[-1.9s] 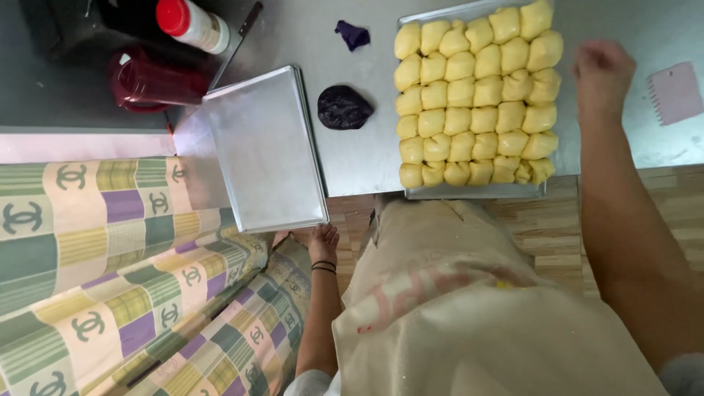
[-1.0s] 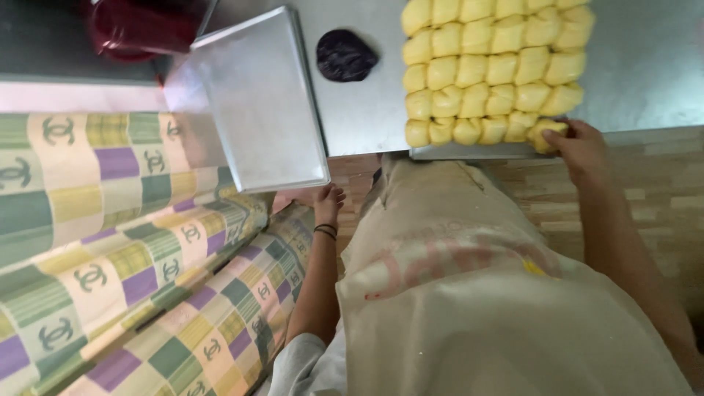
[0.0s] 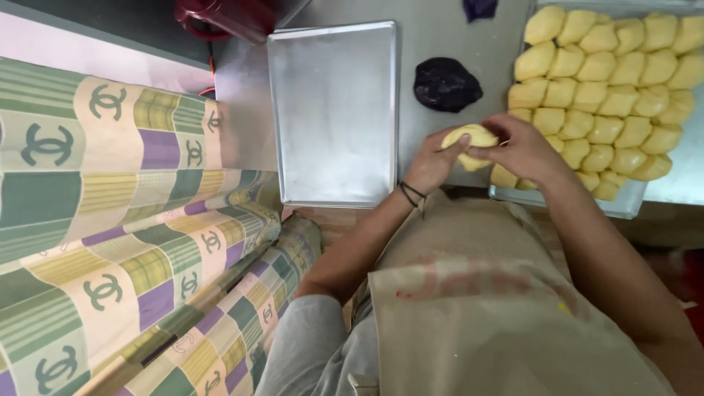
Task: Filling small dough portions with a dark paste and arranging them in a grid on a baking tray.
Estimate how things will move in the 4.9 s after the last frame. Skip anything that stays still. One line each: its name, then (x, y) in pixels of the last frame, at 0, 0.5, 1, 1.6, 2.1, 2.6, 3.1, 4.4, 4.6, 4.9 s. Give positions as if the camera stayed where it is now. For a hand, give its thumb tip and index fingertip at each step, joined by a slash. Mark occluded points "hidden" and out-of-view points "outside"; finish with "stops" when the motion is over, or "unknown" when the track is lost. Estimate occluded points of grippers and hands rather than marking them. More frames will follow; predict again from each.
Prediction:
yellow dough portion: (471, 144) (351, 156) (373, 190) (410, 204) (411, 154) (356, 180) (371, 185) (394, 176) (386, 183) (402, 198)
small piece of dark purple paste: hidden hidden hidden (490, 86) (445, 144) (360, 179) (369, 182) hidden hidden hidden
left hand: (468, 133)/(473, 132) (355, 156)/(357, 143) (369, 177)/(378, 174) (407, 196)/(406, 185) (399, 146)/(401, 128) (352, 172)/(356, 158) (378, 187)/(369, 165) (408, 164)/(398, 128) (384, 175)/(401, 147) (404, 168)/(411, 154)
right hand: (471, 157)/(479, 127) (465, 89)/(472, 79) (459, 97)/(470, 70) (485, 84)/(486, 80) (458, 149)/(450, 128) (471, 109)/(483, 101) (492, 96)/(480, 89) (407, 176)/(407, 166) (398, 182)/(410, 177) (411, 218)/(403, 195)

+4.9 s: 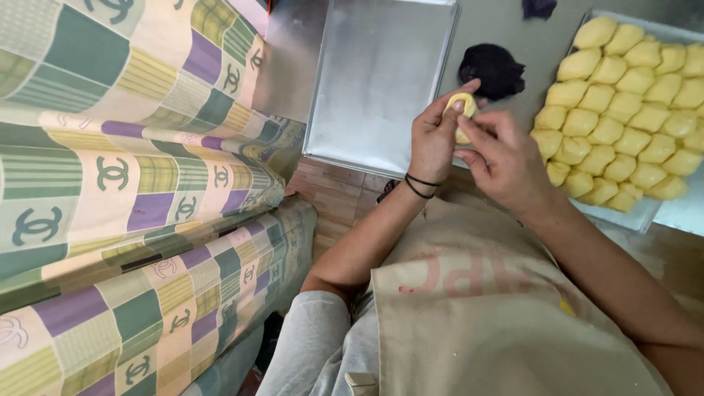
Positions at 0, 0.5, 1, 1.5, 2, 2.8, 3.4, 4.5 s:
yellow dough portion: (461, 114) (568, 148) (586, 166) (509, 107) (464, 134) (442, 71) (426, 28) (429, 25)
yellow dough portion: (624, 198) (624, 198) (624, 198) (624, 198) (624, 198) (624, 198) (624, 198) (537, 128)
left hand: (461, 100)/(472, 86) (548, 135)/(551, 114) (562, 161)/(568, 119) (508, 121)/(490, 79) (385, 154)/(383, 128) (385, 127)/(387, 109) (437, 62)/(431, 33) (543, 120)/(546, 123)
right hand: (458, 148)/(457, 121) (571, 147)/(572, 129) (566, 155)/(577, 137) (519, 110)/(510, 103) (481, 111)/(499, 96) (426, 24)/(433, 7) (572, 232)/(577, 225) (555, 131)/(575, 100)

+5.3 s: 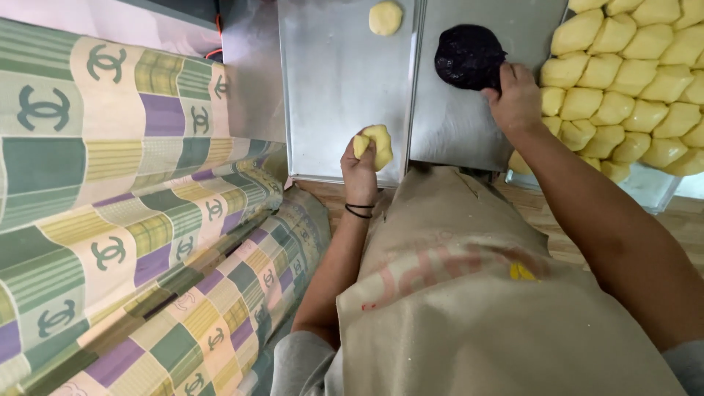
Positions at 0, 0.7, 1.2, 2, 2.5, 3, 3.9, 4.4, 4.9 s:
yellow dough portion: (374, 146) (439, 119) (465, 126) (478, 111) (521, 125) (508, 134) (469, 141) (471, 135) hidden
small piece of dark purple paste: hidden (507, 115) (460, 133) hidden hidden hidden hidden hidden hidden
left hand: (371, 141)/(374, 130) (434, 116)/(430, 103) (469, 141)/(472, 103) (465, 112)/(478, 94) (533, 152)/(557, 124) (505, 140)/(532, 137) (405, 159)/(400, 139) (347, 153)/(336, 133) (345, 125)/(343, 107)
right hand: (486, 89)/(501, 66) (520, 118)/(514, 103) (483, 122)/(484, 94) (478, 137)/(495, 128) (536, 143)/(536, 137) (507, 163)/(510, 150) (468, 120)/(471, 123) (459, 139)/(475, 133) (336, 56)/(328, 44)

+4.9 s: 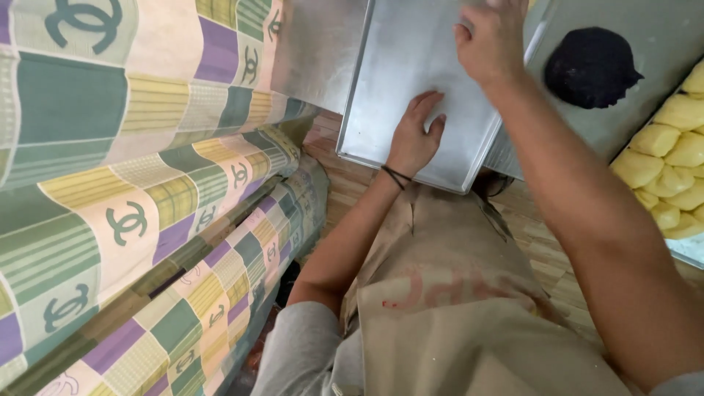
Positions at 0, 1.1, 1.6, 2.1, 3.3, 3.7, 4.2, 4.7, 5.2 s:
yellow dough portion: hidden outside (542, 151) (485, 128) (634, 144) (592, 185) (666, 232) outside outside
small piece of dark purple paste: hidden hidden hidden hidden (624, 154) (587, 182) hidden hidden hidden
left hand: (439, 118)/(442, 96) (652, 215)/(666, 181) (544, 143)/(536, 126) (479, 127)/(487, 109) (615, 129)/(624, 105) (585, 169)/(611, 145) (649, 204)/(648, 164) outside (703, 235)/outside
right hand: (467, 37)/(468, 20) outside (638, 93)/(656, 76) (613, 71)/(630, 65) (625, 168)/(648, 149) (611, 196)/(625, 172) (668, 249)/(668, 238) outside outside

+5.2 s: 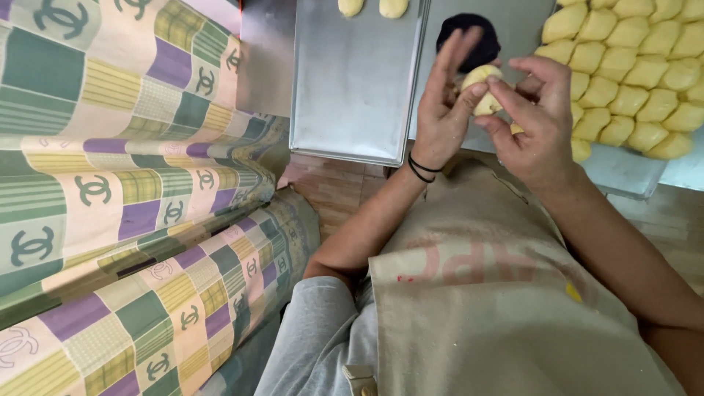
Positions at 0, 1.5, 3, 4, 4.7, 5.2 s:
yellow dough portion: (483, 89) hidden (314, 2) stops
yellow dough portion: hidden hidden (467, 102) (391, 94) (448, 80) (475, 61)
small piece of dark purple paste: hidden hidden hidden hidden (515, 40) (487, 56)
left hand: (485, 90)/(466, 35) (333, 88)/(325, 69) (479, 78)/(482, 81) (396, 90)/(399, 79) (454, 64)/(450, 56) (482, 44)/(484, 23)

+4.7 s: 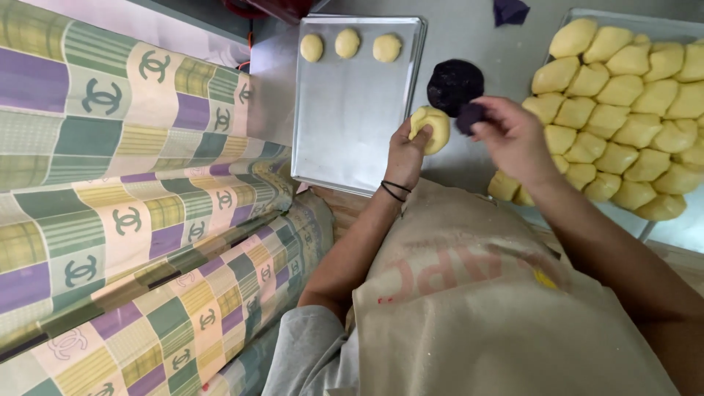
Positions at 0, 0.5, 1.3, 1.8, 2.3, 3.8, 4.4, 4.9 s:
yellow dough portion: (429, 129) (445, 120) (415, 154) (416, 160) (459, 176) (451, 170) (366, 89) (370, 88)
small piece of dark purple paste: (471, 118) (446, 129) hidden hidden hidden hidden hidden hidden
left hand: (426, 124)/(425, 113) (440, 120)/(443, 99) (401, 151)/(405, 134) (393, 169)/(411, 164) (449, 185)/(462, 177) (333, 157)/(327, 138) (363, 124)/(354, 100) (394, 120)/(390, 92)
right hand: (477, 125)/(476, 101) (471, 136)/(476, 115) (390, 182)/(396, 180) (399, 203)/(397, 183) (455, 204)/(456, 190) (438, 163)/(449, 161) (362, 142)/(357, 128) (533, 194)/(552, 197)

